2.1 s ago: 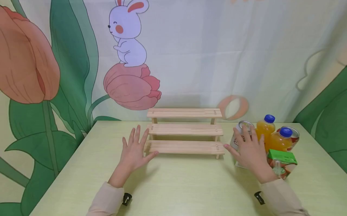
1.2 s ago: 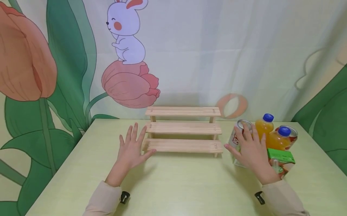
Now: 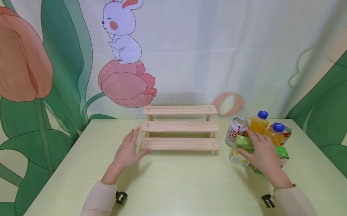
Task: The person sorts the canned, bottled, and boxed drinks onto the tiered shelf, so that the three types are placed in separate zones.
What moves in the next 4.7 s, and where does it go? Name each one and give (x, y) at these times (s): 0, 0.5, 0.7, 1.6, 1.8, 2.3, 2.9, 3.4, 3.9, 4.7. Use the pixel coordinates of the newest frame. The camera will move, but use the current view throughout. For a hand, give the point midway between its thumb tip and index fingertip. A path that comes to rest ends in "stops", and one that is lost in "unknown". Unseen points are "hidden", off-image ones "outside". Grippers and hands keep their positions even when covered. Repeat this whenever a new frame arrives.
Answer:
green, yellow and white juice box: (241, 151) (241, 151) (245, 150) (241, 149) (240, 149) (239, 150) (238, 150) (236, 150) (233, 146) (221, 136)
right hand: (236, 137) (244, 140) (245, 140) (241, 140) (239, 140) (237, 139) (234, 137) (235, 136) (235, 132) (224, 123)

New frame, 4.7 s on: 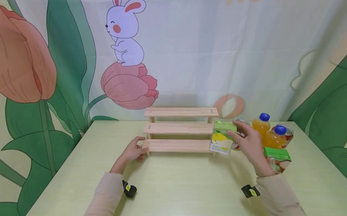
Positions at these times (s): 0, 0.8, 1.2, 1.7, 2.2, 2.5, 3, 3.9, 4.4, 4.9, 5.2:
green, yellow and white juice box: (222, 137) (211, 132) (205, 128) (198, 125) (191, 123) (188, 121) (184, 120) (179, 117) (176, 116) (174, 114) (173, 113)
right hand: (225, 125) (214, 119) (209, 116) (201, 113) (195, 111) (192, 110) (188, 108) (181, 106) (179, 104) (177, 103) (176, 102)

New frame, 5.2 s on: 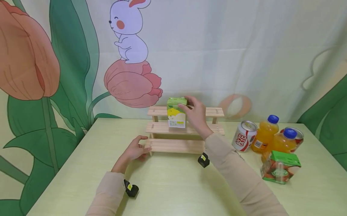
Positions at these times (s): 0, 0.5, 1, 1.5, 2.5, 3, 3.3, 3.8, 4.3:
green, yellow and white juice box: (177, 113) (174, 110) (172, 108) (170, 106) (170, 103) stops
right hand: (180, 101) (178, 98) (175, 96) (174, 95) (173, 94) (173, 92) (173, 92) (175, 92) (181, 95)

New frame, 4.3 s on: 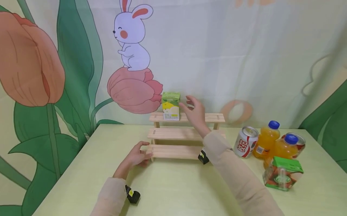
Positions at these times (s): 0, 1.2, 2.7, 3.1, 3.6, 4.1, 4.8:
right hand: (182, 100) (186, 111) (201, 129) (205, 134) (211, 139) (218, 144) (228, 148)

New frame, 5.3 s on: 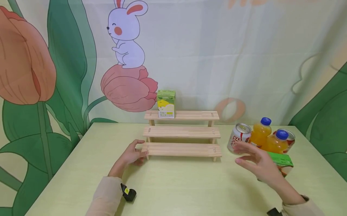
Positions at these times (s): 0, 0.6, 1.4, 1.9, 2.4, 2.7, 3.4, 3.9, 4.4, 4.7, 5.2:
green and red juice box: (281, 163) (281, 163) (281, 163) (281, 163) (281, 163) (281, 163) (281, 163) (281, 163) (274, 167) stops
right hand: (229, 146) (238, 148) (251, 148) (258, 150) (266, 150) (271, 150) (279, 149) (278, 152) (275, 154) stops

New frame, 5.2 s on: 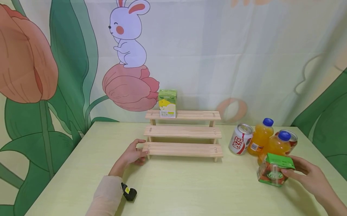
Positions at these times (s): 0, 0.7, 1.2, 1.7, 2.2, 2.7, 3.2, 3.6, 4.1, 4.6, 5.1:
green and red juice box: (276, 170) (275, 172) (273, 172) (269, 173) (266, 170) (263, 166) (259, 163) (256, 160) (254, 156) (251, 153) (248, 148)
right hand: (275, 157) (275, 158) (271, 156) (266, 155) (262, 154) (260, 150) (256, 147) (253, 146) (253, 142) (252, 139) (251, 136)

